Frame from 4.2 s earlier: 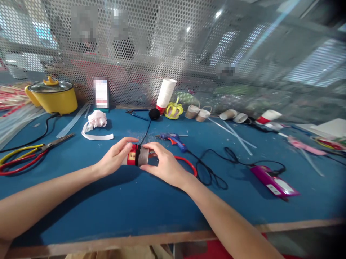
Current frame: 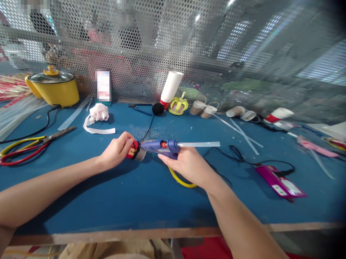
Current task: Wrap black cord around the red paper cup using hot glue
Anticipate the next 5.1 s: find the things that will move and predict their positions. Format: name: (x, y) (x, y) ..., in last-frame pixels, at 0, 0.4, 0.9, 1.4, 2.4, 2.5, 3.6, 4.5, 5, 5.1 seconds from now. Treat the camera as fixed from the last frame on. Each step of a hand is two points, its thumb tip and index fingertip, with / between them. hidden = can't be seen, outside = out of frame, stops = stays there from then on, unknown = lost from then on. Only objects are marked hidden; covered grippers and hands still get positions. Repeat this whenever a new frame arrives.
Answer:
blue hot glue gun: (164, 147) (162, 151) (162, 151) (162, 150) (165, 143) (165, 143) (164, 147) (180, 125) (183, 132) (184, 134)
left hand: (132, 139)/(134, 143) (133, 139)/(133, 143) (133, 138)/(134, 142) (133, 140)/(134, 142) (134, 144)/(135, 145) (134, 144)/(135, 146) (134, 142)/(134, 143) (131, 143)/(134, 143) (132, 148)/(136, 148) (133, 150)/(138, 151)
right hand: (161, 155)/(159, 155) (160, 157)/(159, 155) (160, 158)/(161, 158) (161, 157)/(160, 158) (162, 151)/(162, 155) (162, 151)/(163, 156) (162, 155)/(162, 159) (177, 129)/(178, 136) unknown

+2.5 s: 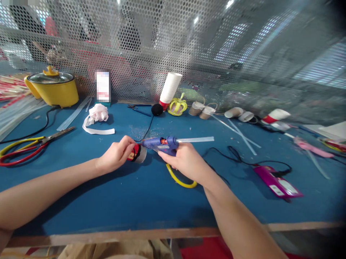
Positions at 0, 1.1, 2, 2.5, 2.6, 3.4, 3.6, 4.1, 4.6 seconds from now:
red paper cup: (136, 153) (135, 152) (136, 150) (140, 152) (140, 153) (139, 157) (140, 158) (141, 158) (142, 155)
blue hot glue gun: (164, 144) (164, 148) (179, 126) (182, 133) stops
black cord: (148, 130) (148, 130) (148, 130) (148, 130) (146, 130) (148, 138) (148, 139) (147, 137) (154, 131)
left hand: (133, 145)/(134, 146) (133, 142)/(133, 144) (131, 144)/(133, 143) (132, 149)/(136, 149) (133, 151)/(137, 151) (133, 146)/(135, 147) (133, 149)/(136, 149) (132, 152)/(136, 151) (132, 153)/(137, 150)
right hand: (161, 151)/(162, 156) (161, 156)/(161, 159) (176, 130)/(177, 137) unknown

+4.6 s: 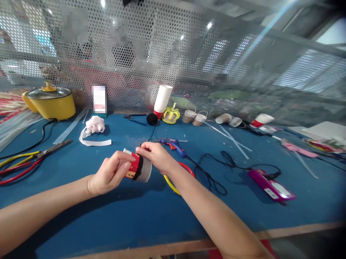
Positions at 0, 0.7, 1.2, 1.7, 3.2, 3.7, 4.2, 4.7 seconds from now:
red paper cup: (137, 166) (138, 157) (136, 163) (140, 167) (132, 160) stops
blue hot glue gun: (172, 144) (172, 144) (172, 144) (172, 144) (163, 156) (158, 162) (156, 166) (157, 166)
black cord: (148, 141) (152, 145) (151, 144) (145, 151) (144, 139) stops
left hand: (128, 164)/(133, 161) (130, 158)/(135, 147) (138, 147)/(141, 145) (141, 154)/(143, 159) (131, 148)/(133, 154) stops
right hand: (133, 150)/(141, 156) (148, 147)/(138, 153) (141, 162)/(138, 150) (137, 131)/(138, 147) (158, 165)/(162, 171) (157, 168)/(161, 173) stops

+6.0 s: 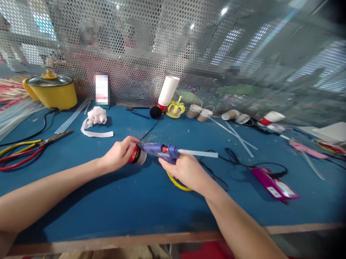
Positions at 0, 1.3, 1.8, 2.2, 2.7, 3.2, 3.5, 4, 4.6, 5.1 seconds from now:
blue hot glue gun: (163, 152) (161, 158) (162, 157) (162, 158) (165, 151) (164, 148) (165, 150) (165, 153) (177, 137) (173, 135)
left hand: (135, 144)/(139, 143) (132, 142)/(130, 144) (129, 141)/(132, 143) (130, 142)/(132, 143) (131, 144)/(134, 144) (131, 145)/(134, 143) (132, 145)/(135, 143) (131, 144)/(135, 142) (130, 142)/(134, 140) (130, 140)/(134, 137)
right hand: (162, 158)/(165, 165) (160, 165)/(161, 169) (161, 163)/(162, 167) (161, 164)/(163, 168) (161, 160)/(168, 168) (160, 157)/(164, 164) (162, 159)/(166, 167) (162, 162)/(165, 169) (173, 147)/(175, 147) (172, 134)/(179, 141)

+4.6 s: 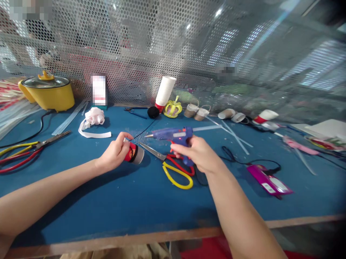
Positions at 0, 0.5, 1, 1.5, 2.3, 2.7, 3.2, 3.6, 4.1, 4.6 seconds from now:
red paper cup: (133, 153) (134, 151) (137, 153) (136, 155) (139, 160) (139, 158) (137, 154) (139, 144) (136, 152) (136, 157)
black cord: (145, 129) (145, 129) (145, 125) (147, 137) (144, 139) (145, 133) (145, 131) (150, 129) (145, 130) (145, 130)
left hand: (128, 142)/(132, 140) (128, 140)/(132, 137) (132, 144)/(135, 139) (132, 142)/(135, 139) (133, 150)/(136, 147) (131, 151)/(135, 147) (130, 144)/(133, 142) (130, 145)/(135, 136) (136, 140)/(141, 138) (136, 142)/(134, 149)
right hand: (170, 146)/(173, 146) (170, 133)/(176, 140) (135, 130)/(135, 135) (149, 124)/(149, 131) (142, 132)/(144, 140) (140, 136)/(140, 143) (135, 139)/(140, 146) (150, 125)/(143, 144) (148, 140)/(138, 141) (158, 117)/(158, 129)

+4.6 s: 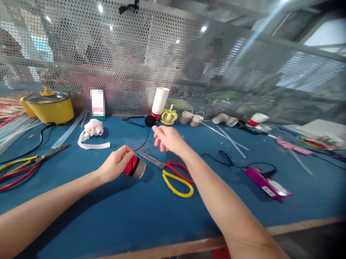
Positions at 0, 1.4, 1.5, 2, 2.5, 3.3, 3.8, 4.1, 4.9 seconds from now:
blue hot glue gun: hidden (158, 163) (158, 164) (155, 170) (155, 171) (157, 165) (159, 163) (158, 163) (158, 168)
right hand: (154, 126)/(155, 137) (156, 170)/(163, 181) (155, 172)/(161, 182) (155, 175)/(159, 180) (156, 175)/(159, 180) (157, 172)/(161, 177) (156, 169)/(164, 179) (156, 170)/(161, 177) (157, 173)/(156, 173)

